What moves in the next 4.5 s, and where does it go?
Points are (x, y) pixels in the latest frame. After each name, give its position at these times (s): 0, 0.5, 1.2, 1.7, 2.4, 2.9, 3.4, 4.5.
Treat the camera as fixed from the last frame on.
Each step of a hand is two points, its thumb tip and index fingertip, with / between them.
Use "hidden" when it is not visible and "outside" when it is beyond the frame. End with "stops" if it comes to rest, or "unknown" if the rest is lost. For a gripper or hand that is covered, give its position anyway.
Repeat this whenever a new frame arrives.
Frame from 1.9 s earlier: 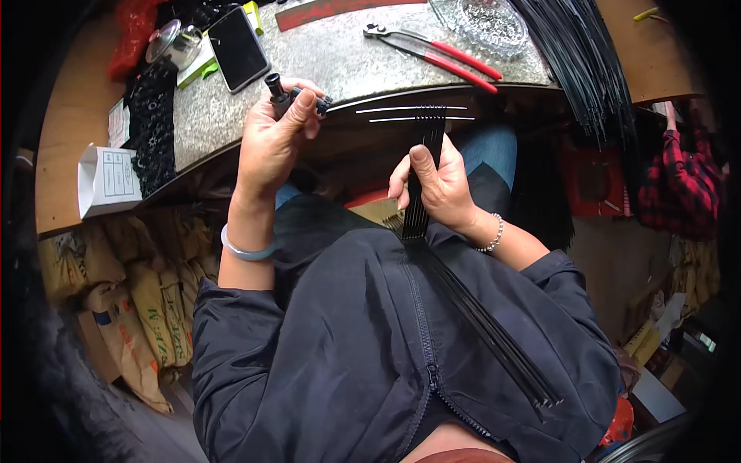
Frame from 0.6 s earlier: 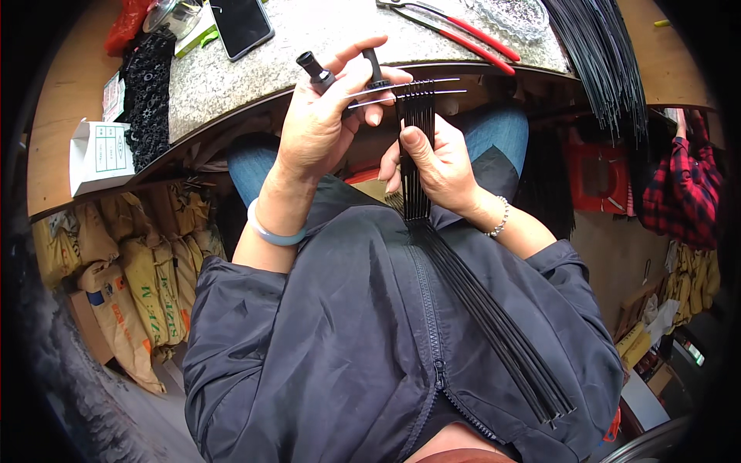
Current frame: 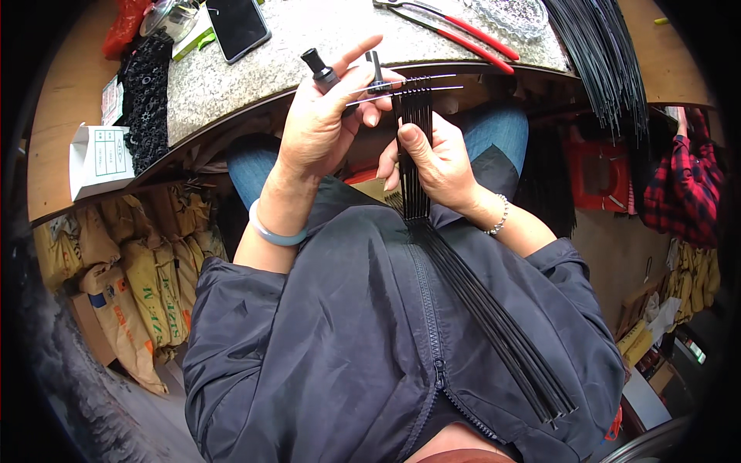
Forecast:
black stepped plastic sleeve: (321, 71) (322, 71) (318, 74) (319, 86) (318, 112) (321, 105) (329, 97) (318, 101)
left hand: (361, 67)/(387, 53) (366, 65)/(383, 66) (367, 66)/(387, 65) (374, 78)/(393, 70) (338, 93)/(379, 72) (383, 104)/(383, 70) (380, 105)/(392, 90) (370, 107)/(375, 94)
right hand: (408, 123)/(378, 112) (408, 123)/(392, 130) unknown

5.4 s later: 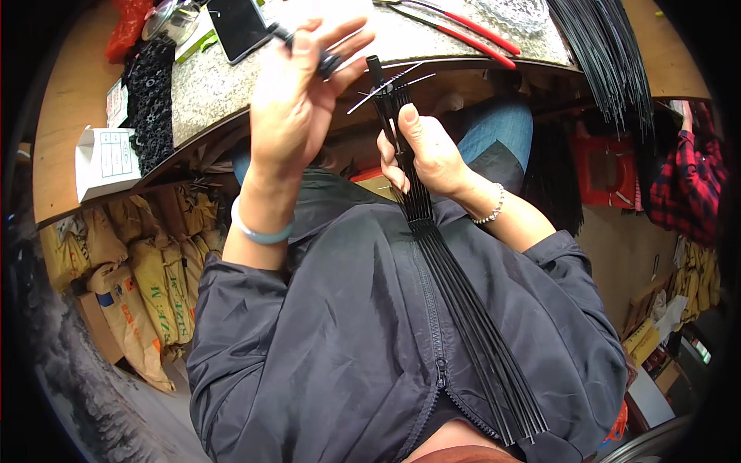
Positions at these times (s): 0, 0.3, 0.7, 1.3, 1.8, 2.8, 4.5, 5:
bundle of black umbrella ribs: (420, 221) (421, 220) (422, 218) (421, 218) (423, 217) (423, 216) (392, 80) (369, 76)
black stepped plastic sleeve: (307, 52) (361, 34) (374, 40) (375, 40) (367, 42) (373, 43) outside outside
left hand: (296, 33)/(331, 17) (344, 23)/(382, 22) (366, 26)/(393, 28) (373, 32)/(388, 34) (374, 55)/(395, 58) (382, 63)/(397, 66) (332, 22)/(384, 7) (414, 50)/(382, 12)
right hand: (410, 102)/(387, 161) (412, 100)/(390, 159) (417, 97)/(392, 155) (415, 96)/(390, 153) (415, 99)/(392, 156) (417, 99)/(393, 157) (397, 49)/(370, 94) (392, 60)/(367, 76)

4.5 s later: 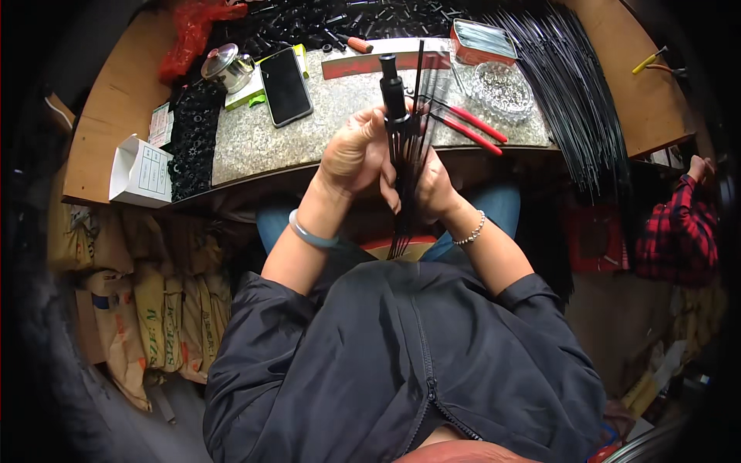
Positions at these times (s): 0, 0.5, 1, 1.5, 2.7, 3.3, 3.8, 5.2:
bundle of black umbrella ribs: (408, 168) (391, 163) (384, 174) (388, 180) (386, 182) (383, 181) (373, 164) (344, 157)
black stepped plastic sleeve: (393, 90) (415, 96) (391, 105) (390, 104) (375, 107) (365, 108) (361, 106) (337, 119)
left hand: (371, 117)/(408, 107) (426, 147)/(407, 114) (390, 139)/(390, 121) (394, 140)/(390, 120) (386, 143)/(379, 117) (373, 148)/(374, 119) (343, 137)/(362, 99) (392, 137)/(394, 148)
right hand: (414, 144)/(390, 177) (409, 152)/(388, 162) (406, 161)/(394, 160) (396, 154)/(390, 154) (394, 158)/(390, 153) (393, 152)/(375, 153) (367, 180)/(366, 168) (402, 163)/(405, 165)

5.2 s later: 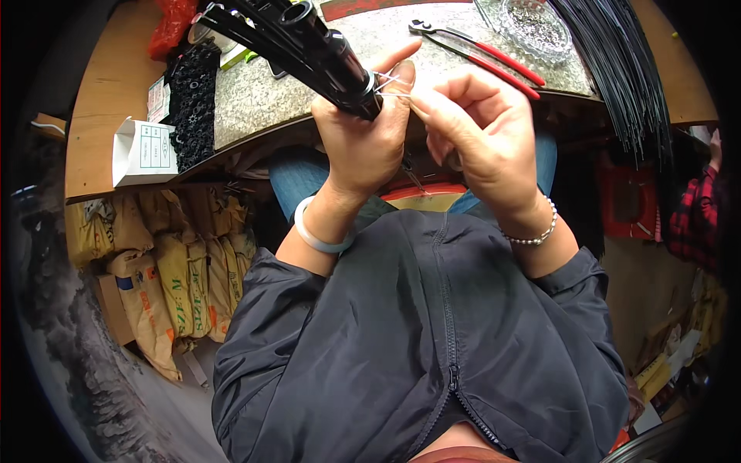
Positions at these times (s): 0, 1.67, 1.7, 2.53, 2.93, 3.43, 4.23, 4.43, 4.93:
bundle of black umbrella ribs: (347, 98) (334, 96) (334, 95) (346, 102) (343, 105) (358, 103) (362, 99) (367, 103) (367, 103)
black stepped plastic sleeve: (333, 54) (310, 49) (310, 48) (333, 54) (330, 57) (370, 53) (350, 43) (363, 47) (361, 51)
red-handled pincers: (477, 52) (456, 153) (459, 150) (467, 164) (460, 138) (489, 125) (467, 41) (464, 50) (488, 46)
left hand: (406, 71)/(410, 84) (396, 67)/(397, 39) (396, 67)/(397, 39) (409, 90)/(400, 117) (402, 84)/(403, 59) (411, 88)/(423, 54) (431, 99)/(434, 84) (439, 99)/(439, 97) (428, 78)/(436, 61)
right hand: (419, 101)/(424, 104) (501, 235)/(482, 175) (502, 207)/(491, 151) (503, 256)/(478, 215) (503, 183)/(471, 125) (531, 167)/(547, 162) (397, 111)/(406, 82) (410, 114)/(414, 90) (419, 119)/(431, 82)

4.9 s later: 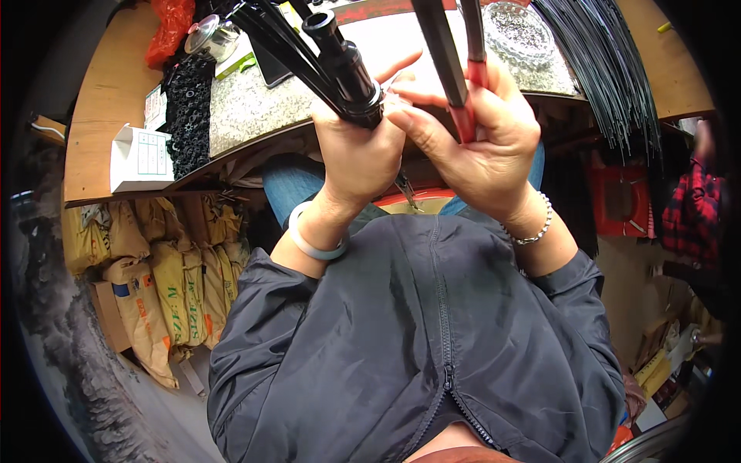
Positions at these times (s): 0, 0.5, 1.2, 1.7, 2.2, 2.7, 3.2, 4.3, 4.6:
bundle of black umbrella ribs: (351, 110) (316, 98) (361, 111) (351, 109) (315, 106) (327, 101) (326, 119) (340, 115) (339, 113)
black stepped plastic sleeve: (344, 63) (295, 55) (352, 63) (349, 64) (300, 60) (318, 53) (319, 72) (346, 67) (341, 63)
red-handled pincers: (457, 52) (492, 79) (423, 44) (406, 61) (457, 96) (469, 103) (453, 142) (457, 166) (447, 150)
left hand: (406, 85)/(413, 69) (365, 64)/(373, 50) (401, 95)/(408, 62) (404, 86)/(406, 63) (363, 74)/(370, 57) (375, 79)/(383, 65) (380, 86)/(387, 62) (398, 97)/(406, 64) (397, 87)/(404, 65)
right hand: (398, 124)/(407, 88) (509, 130)/(512, 98) (397, 109)/(403, 95) (390, 133)/(392, 101) (493, 135)/(485, 103) (508, 138)/(527, 120) (489, 177)/(485, 133) (488, 240)/(468, 201) (475, 197)/(450, 133)

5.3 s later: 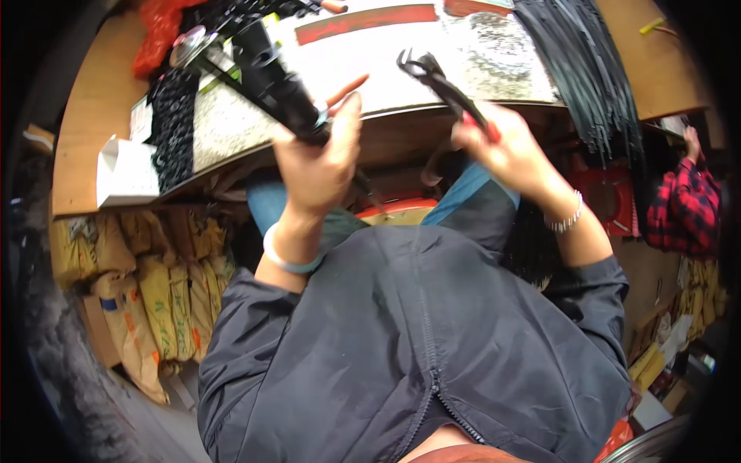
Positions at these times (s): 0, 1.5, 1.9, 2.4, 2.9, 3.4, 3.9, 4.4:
bundle of black umbrella ribs: (301, 127) (355, 144) (349, 140) (344, 139) (340, 138) (311, 120) (297, 116) (305, 120)
black stepped plastic sleeve: (284, 87) (359, 105) (349, 97) (343, 95) (339, 96) (299, 78) (282, 73) (303, 78)
red-handled pincers: (455, 98) (447, 179) (422, 241) (405, 233) (391, 238) (383, 38) (415, 136) (424, 143)
left hand: (354, 100)/(358, 81) (415, 123)/(423, 102) (403, 133)/(407, 107) (401, 134)/(404, 106) (405, 131)/(400, 106) (364, 94)/(371, 72) (347, 87)/(356, 68) (356, 95)/(359, 77)
right hand: (459, 131)/(468, 137) (419, 113)/(435, 98) (382, 145)/(400, 130) (372, 144)/(387, 127) (367, 147)/(381, 127) (367, 106)/(385, 56) (448, 180)/(434, 166) (452, 180)/(465, 193)

